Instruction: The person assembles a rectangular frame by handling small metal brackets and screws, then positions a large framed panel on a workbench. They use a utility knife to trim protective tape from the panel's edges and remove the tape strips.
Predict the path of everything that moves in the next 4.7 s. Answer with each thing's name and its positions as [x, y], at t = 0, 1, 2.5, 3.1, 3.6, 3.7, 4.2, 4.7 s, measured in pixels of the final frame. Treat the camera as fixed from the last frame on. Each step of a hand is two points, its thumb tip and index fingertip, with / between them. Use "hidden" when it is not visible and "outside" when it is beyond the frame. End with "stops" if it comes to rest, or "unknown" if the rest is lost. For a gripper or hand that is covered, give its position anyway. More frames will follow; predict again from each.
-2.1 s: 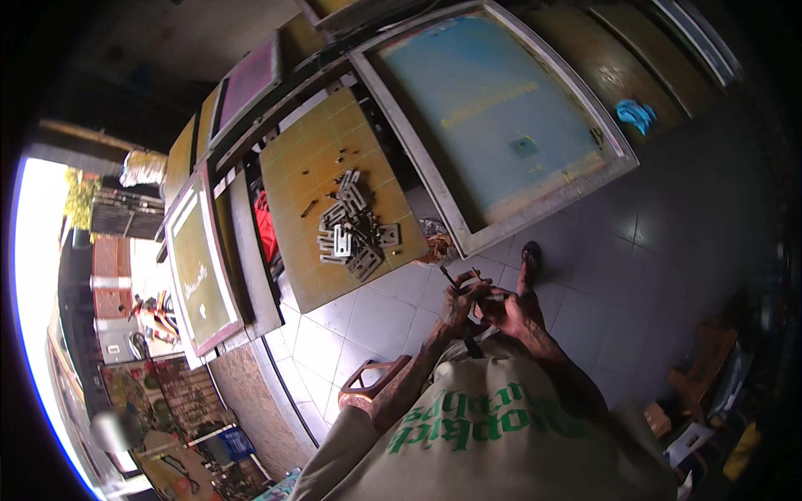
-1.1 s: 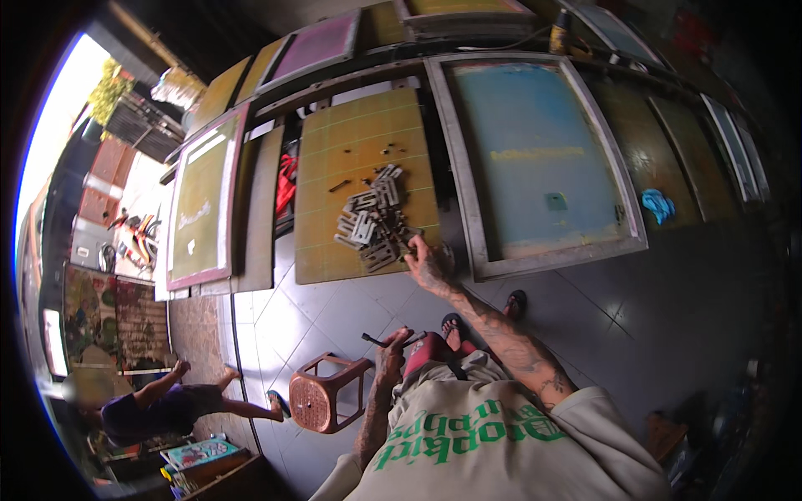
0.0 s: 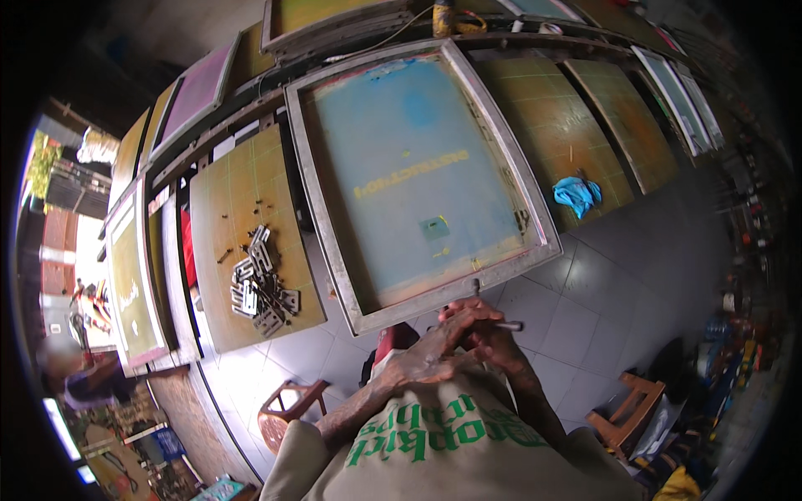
large screen-printing frame with blue mesh: [414, 182] [409, 169] outside [381, 117] [400, 169] [401, 170] [400, 181] [412, 180]
Y-shaped socket wrench: [482, 318] hidden hidden hidden hidden hidden hidden [569, 176]
left hand: [481, 355]/[490, 321] [320, 204]/[315, 210] [161, 54]/[173, 36] [248, 150]/[251, 141] [299, 184]/[301, 181] [299, 186]/[300, 183] [297, 186]/[300, 185] [448, 227]/[448, 201]
right hand: [475, 322]/[460, 303] [520, 137]/[528, 148] outside [510, 71]/[509, 60] [494, 125]/[491, 117] [492, 126]/[489, 118] [537, 131]/[534, 123] [568, 179]/[570, 177]

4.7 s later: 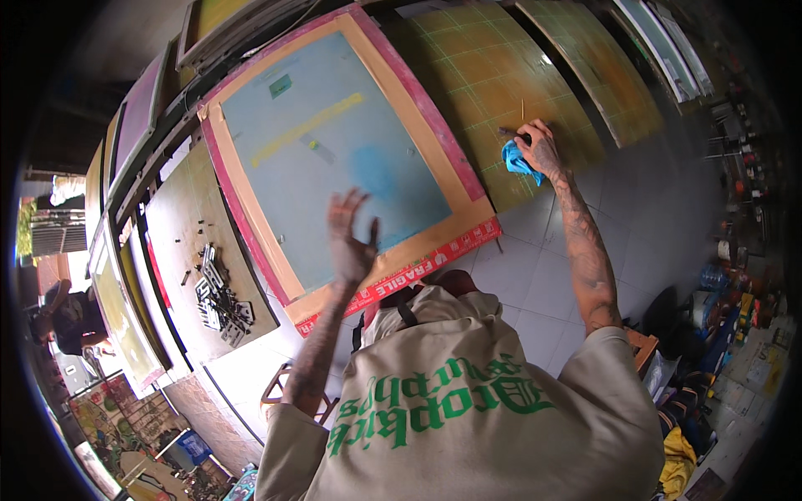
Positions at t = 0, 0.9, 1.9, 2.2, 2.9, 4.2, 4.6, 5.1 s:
small metal spanner: hidden hidden [566, 125] [533, 226] [503, 229] [510, 232] [510, 247] [477, 283]
left hand: [373, 220]/[365, 195] [452, 298]/[459, 286] [508, 273]/[511, 257] [500, 253]/[497, 242] [488, 240]/[491, 235] [503, 229]/[507, 234] [511, 232]/[517, 246] [441, 297]/[450, 273]
right hand: [522, 138]/[524, 135] [558, 141]/[559, 137] [571, 134]/[572, 130] [538, 224]/[533, 220] [508, 233]/[511, 230] [517, 237]/[522, 242] [507, 250]/[505, 255] [476, 279]/[469, 280]

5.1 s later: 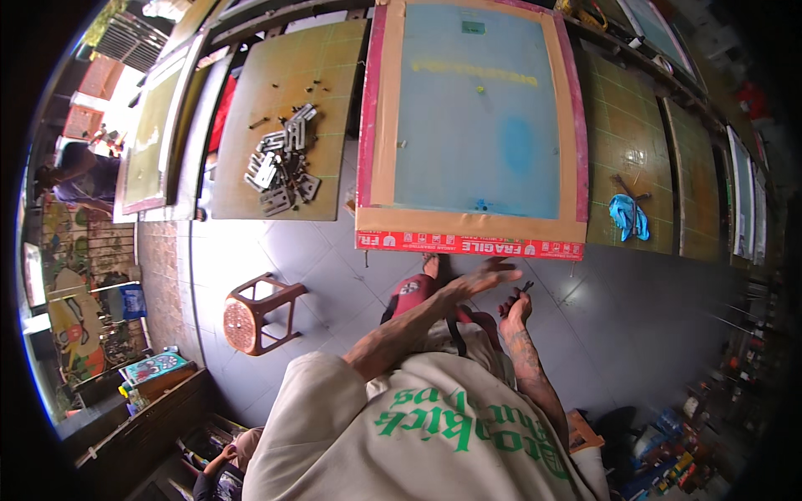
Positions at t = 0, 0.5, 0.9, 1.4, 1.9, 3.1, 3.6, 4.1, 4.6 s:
small metal spanner: [520, 294] [482, 305] [445, 277] [398, 280] [395, 258] [377, 256] [370, 250] [369, 248] [375, 259]
left hand: [508, 282]/[514, 269] [364, 229]/[359, 237] [370, 232]/[371, 241] [367, 224]/[385, 230] [396, 232]/[404, 242] [365, 235]/[369, 229] [447, 278]/[487, 269] [456, 257]/[481, 263] [467, 261]/[472, 257]
right hand: [521, 290]/[514, 288] [489, 300]/[478, 296] [471, 271]/[463, 259] [395, 284]/[392, 287] [395, 257]/[391, 266] [380, 252]/[374, 256] [374, 244]/[367, 246] [369, 242]/[365, 252] [373, 237]/[369, 248]

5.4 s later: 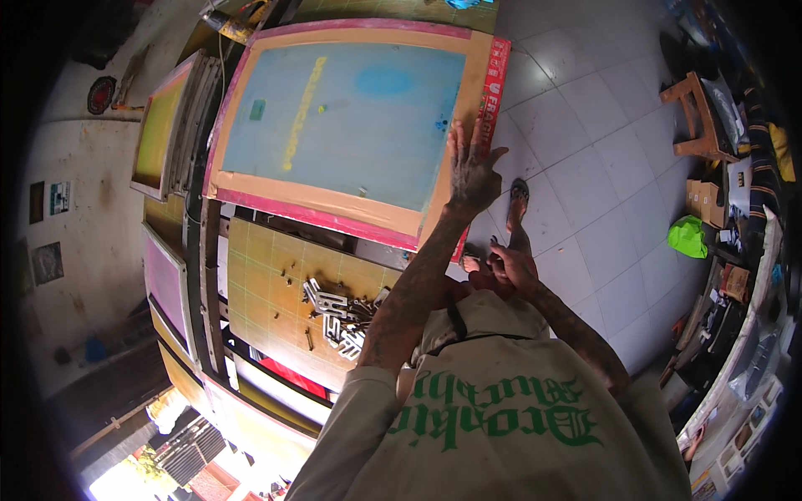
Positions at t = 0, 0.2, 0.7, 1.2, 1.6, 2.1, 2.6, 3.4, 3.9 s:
small metal spanner: [495, 248] [485, 250] [500, 233] [487, 246] [476, 256] [438, 276] [372, 296] hidden hidden
left hand: [496, 170]/[502, 153] [464, 201]/[461, 179] [456, 224]/[439, 194] [458, 222]/[442, 189] [456, 220]/[444, 188] [411, 257]/[395, 239] [347, 303]/[330, 294] [367, 218]/[359, 219] [364, 223]/[359, 222]
right hand: [495, 244]/[492, 262] [481, 247]/[482, 268] [493, 238]/[492, 242] [477, 249]/[480, 260] [475, 262]/[474, 268] [450, 307]/[452, 298] [378, 288]/[363, 276] [374, 210]/[373, 205] [374, 216]/[374, 206]

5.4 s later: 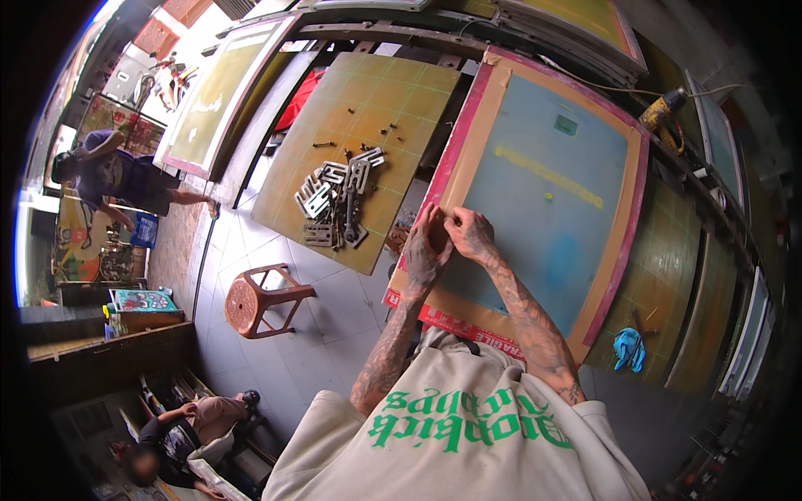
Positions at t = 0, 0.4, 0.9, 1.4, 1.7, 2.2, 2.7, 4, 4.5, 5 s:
thin wooden-coloured blade tool: [652, 314] [652, 314] [652, 314] [652, 314] [652, 314] [652, 314] [652, 314] [652, 314] [651, 309] [601, 300]
left hand: [448, 238]/[434, 207] [452, 234]/[436, 207] [438, 221]/[432, 211] [400, 242]/[400, 235] [443, 289]/[449, 283] [457, 317]/[458, 319] [365, 275]/[363, 278] [361, 264]/[363, 257] [347, 298]/[349, 293] [367, 313]/[371, 307]
right hand: [448, 219]/[454, 224] [423, 144]/[427, 158] [510, 233]/[511, 245] [526, 281]/[531, 283] [473, 301]/[470, 304] [469, 311]/[470, 312] [370, 269]/[376, 263] [614, 324]/[615, 324] [648, 309]/[651, 316] [597, 305]/[598, 301]

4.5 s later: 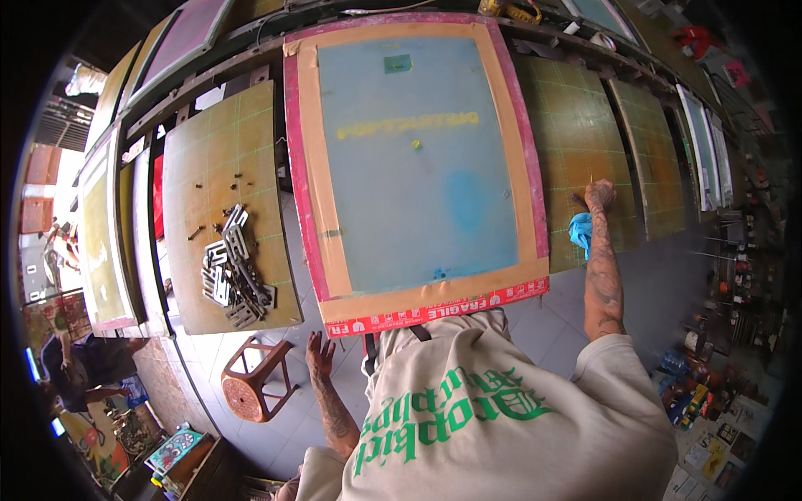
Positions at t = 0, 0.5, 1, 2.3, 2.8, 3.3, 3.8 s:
thin wooden-coloured blade tool: [591, 179] [533, 208] [473, 261] [544, 251] [511, 261] [488, 269] [492, 277]
left hand: [311, 338]/[311, 331] [333, 343]/[334, 333] [339, 345]/[342, 337] [450, 301]/[449, 288] [457, 303]/[458, 277] [454, 298]/[459, 276] [461, 305]/[460, 275]
right hand: [589, 180]/[596, 184] [531, 213]/[531, 208] [482, 260]/[482, 258] [559, 247]/[549, 244] [525, 258]/[518, 254] [503, 265]/[495, 263] [507, 270]/[498, 269]

